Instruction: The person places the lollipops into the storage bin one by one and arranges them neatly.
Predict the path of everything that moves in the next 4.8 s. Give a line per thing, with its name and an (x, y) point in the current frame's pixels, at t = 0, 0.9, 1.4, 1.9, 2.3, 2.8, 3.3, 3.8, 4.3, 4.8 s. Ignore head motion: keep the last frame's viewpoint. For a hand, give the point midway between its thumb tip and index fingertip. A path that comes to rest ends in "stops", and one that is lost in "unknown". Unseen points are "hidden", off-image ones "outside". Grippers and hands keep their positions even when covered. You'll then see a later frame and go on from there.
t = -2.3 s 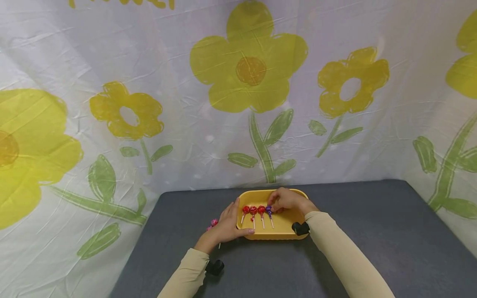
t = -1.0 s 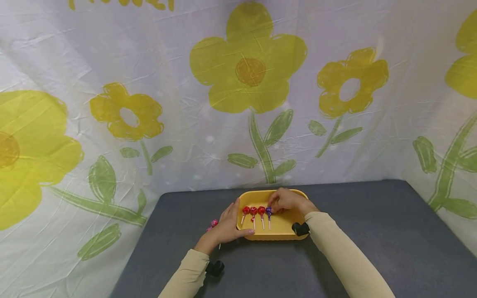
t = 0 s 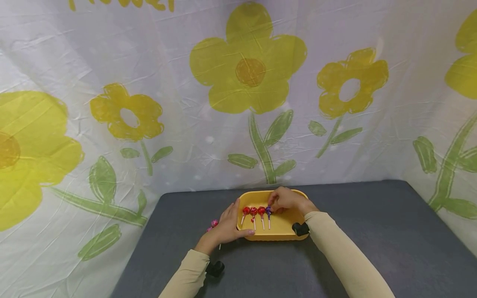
right hand: (265, 207) (269, 203) (280, 203) (293, 204) (301, 208) (302, 213) stops

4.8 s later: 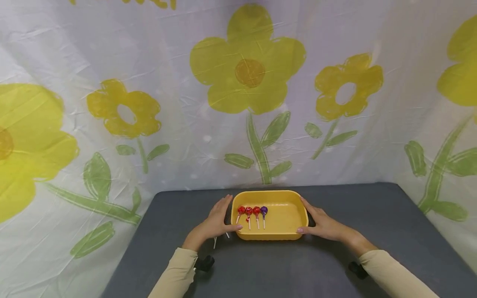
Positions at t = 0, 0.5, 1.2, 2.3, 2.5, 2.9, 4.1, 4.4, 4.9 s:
purple lollipop: hidden (223, 224) (223, 224) (223, 224) (223, 224) (222, 224) (224, 203) (233, 200) (244, 196)
left hand: (233, 210) (215, 209) (218, 217) (219, 217) (219, 218) (219, 218) (221, 200) (230, 197) (241, 193)

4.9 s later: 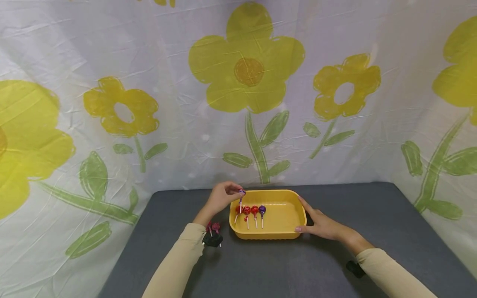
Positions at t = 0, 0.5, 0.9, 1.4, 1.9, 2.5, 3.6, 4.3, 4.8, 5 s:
purple lollipop: (242, 195) (253, 195) (260, 192) (268, 198) (270, 205) (273, 204) (276, 195) (271, 202) stops
left hand: (239, 192) (250, 190) (258, 189) (263, 194) (267, 200) (269, 205) (275, 194) (270, 197) stops

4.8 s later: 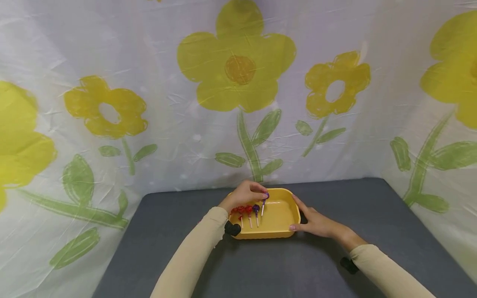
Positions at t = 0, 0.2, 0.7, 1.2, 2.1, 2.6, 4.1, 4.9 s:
purple lollipop: (265, 198) (265, 198) (267, 198) (267, 203) (270, 204) (269, 206) (270, 209) (268, 205)
left hand: (263, 195) (264, 195) (264, 195) (264, 199) (267, 203) stops

